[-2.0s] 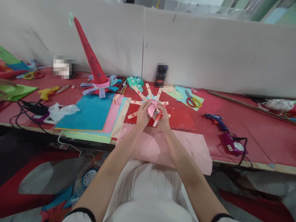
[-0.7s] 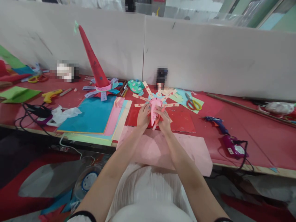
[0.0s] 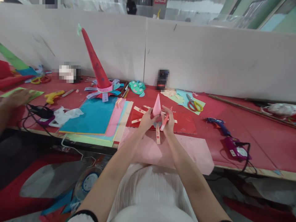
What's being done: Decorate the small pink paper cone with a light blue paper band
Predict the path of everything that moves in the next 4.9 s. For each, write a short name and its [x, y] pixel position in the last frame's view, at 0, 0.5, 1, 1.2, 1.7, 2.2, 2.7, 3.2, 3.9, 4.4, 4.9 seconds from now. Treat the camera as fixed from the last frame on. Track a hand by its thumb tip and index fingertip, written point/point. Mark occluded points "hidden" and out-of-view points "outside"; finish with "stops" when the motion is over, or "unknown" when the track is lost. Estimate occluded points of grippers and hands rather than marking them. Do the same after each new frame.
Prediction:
small pink paper cone with radiating strips: [157, 108] [157, 108] [159, 110] [160, 111] [158, 109] [142, 105] [155, 111] [160, 120] [155, 108] [157, 111] [157, 108]
red marker pen: [166, 120] [164, 121] [163, 121] [164, 121] [167, 120] [175, 119] [185, 120] [175, 120] [174, 120] [174, 121] [168, 123]
left hand: [157, 115]/[156, 109] [158, 117]/[157, 111] [158, 118]/[159, 110] [159, 118]/[159, 111] [157, 118]/[157, 112] [149, 108]/[149, 104] [157, 118]/[155, 109] [158, 120]/[161, 116] [157, 116]/[156, 108] [158, 116]/[158, 114] [158, 116]/[157, 115]
right hand: [162, 113]/[162, 107] [160, 113]/[160, 110] [159, 114]/[161, 109] [160, 114]/[162, 109] [166, 112]/[165, 110] [175, 113]/[174, 110] [186, 114]/[186, 114] [176, 114]/[176, 111] [173, 114]/[173, 110] [171, 109]/[167, 104] [166, 113]/[161, 110]

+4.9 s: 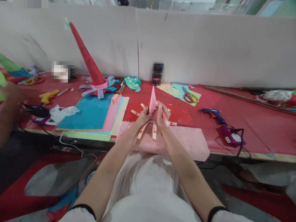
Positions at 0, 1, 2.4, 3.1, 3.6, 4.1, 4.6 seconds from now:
red marker pen: [164, 115] [170, 112] [169, 111] [169, 110] [169, 111] [170, 112] [171, 113]
left hand: [155, 111]/[154, 109] [157, 116]/[155, 108] stops
right hand: [161, 106]/[156, 103] [160, 102]/[161, 107] [160, 100]/[160, 108] [161, 100]/[161, 107] [161, 101]/[161, 108] stops

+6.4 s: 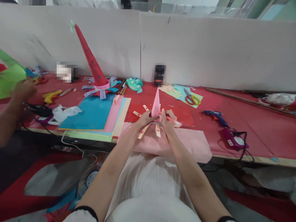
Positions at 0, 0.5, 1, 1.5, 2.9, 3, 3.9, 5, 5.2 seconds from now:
right hand: [163, 110]/[164, 117] [162, 111]/[164, 118] [162, 111]/[163, 117] [165, 110]/[166, 117] [159, 113]/[163, 119] [160, 112]/[163, 119] [161, 111]/[162, 118] [159, 112]/[159, 115] [158, 112]/[158, 115]

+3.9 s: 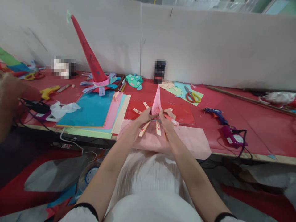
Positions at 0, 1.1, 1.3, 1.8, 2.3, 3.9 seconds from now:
red marker pen: [171, 119] [170, 120] [170, 119] [170, 119] [170, 119] [175, 115]
right hand: [161, 109]/[162, 115] [159, 109]/[159, 112] [158, 110]/[158, 112] [158, 110]/[159, 114] [159, 109]/[162, 117] [174, 107]/[173, 104]

